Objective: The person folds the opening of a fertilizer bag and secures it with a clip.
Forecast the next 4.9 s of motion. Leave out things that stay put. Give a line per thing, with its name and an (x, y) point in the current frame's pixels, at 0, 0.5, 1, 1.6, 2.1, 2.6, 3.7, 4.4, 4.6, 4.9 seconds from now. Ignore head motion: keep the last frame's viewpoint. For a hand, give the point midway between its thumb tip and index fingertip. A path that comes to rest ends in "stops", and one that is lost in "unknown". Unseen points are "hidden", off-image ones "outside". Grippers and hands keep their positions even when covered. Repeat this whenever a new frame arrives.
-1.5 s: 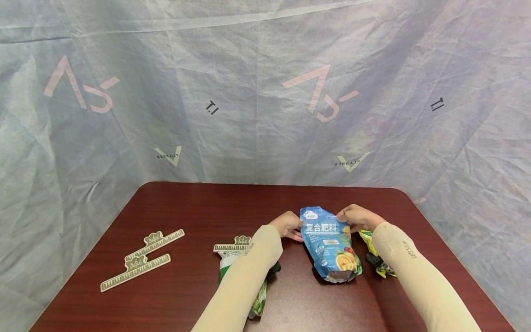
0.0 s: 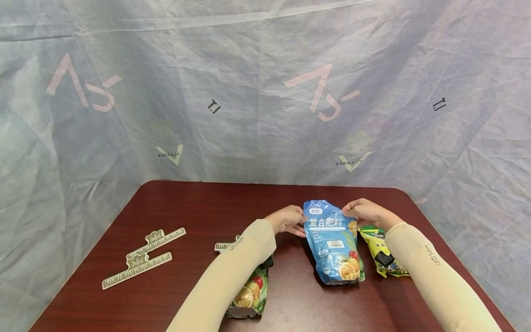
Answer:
blue fertilizer bag: (333, 243) (334, 242) (336, 243) (338, 244) (341, 246) (341, 247) (332, 242) (324, 238) (322, 237) (319, 235)
left hand: (306, 219) (310, 218) (312, 218) (314, 219) (318, 222) (319, 223) (309, 220) (300, 218) (299, 218) (295, 217)
right hand: (344, 214) (346, 213) (350, 214) (353, 215) (357, 216) (360, 217) (357, 217) (349, 217) (348, 217) (344, 217)

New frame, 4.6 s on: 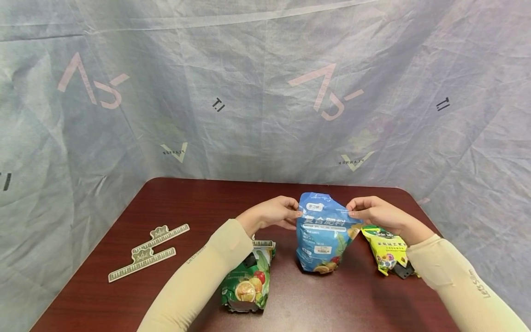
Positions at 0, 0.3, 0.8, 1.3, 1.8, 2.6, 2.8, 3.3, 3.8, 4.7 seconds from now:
blue fertilizer bag: (324, 234) (321, 232) (315, 232) (310, 232) stops
left hand: (301, 215) (298, 214) (291, 214) (285, 215) (281, 215) (280, 217) (280, 216) (278, 203) (288, 204) (296, 222)
right hand: (350, 215) (346, 215) (340, 216) (333, 217) (330, 217) stops

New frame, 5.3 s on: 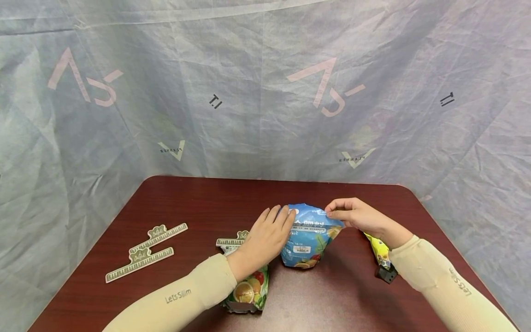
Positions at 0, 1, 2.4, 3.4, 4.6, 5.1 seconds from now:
right hand: (328, 216) (329, 218) (333, 213) (318, 218) (308, 226) (311, 226)

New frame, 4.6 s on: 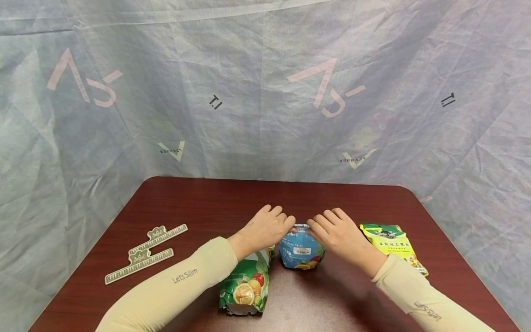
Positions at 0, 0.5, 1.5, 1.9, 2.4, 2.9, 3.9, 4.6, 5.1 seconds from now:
left hand: (290, 228) (290, 228) (290, 229) (290, 228) (289, 228) (288, 229) (289, 231) (282, 228) (273, 225)
right hand: (308, 228) (312, 227) (324, 230) (325, 231) (326, 232) stops

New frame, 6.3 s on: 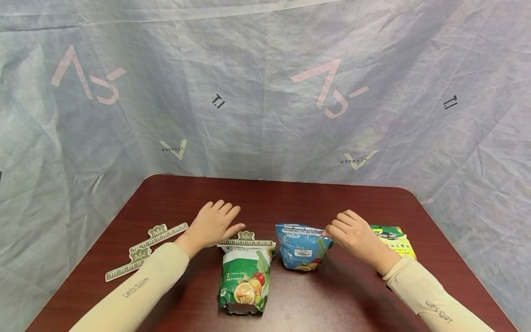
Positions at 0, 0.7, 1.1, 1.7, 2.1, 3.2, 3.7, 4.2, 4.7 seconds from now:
left hand: (242, 217) (225, 215) (216, 216) (203, 216) (194, 219) (176, 223) (170, 226) (168, 231) (167, 232)

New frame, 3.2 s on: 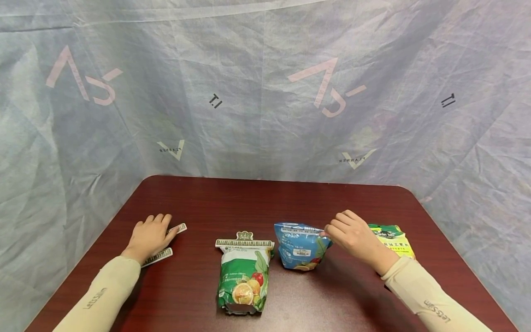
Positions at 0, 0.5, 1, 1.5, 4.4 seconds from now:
left hand: (174, 224) (168, 227) (166, 231) (166, 233) (164, 228)

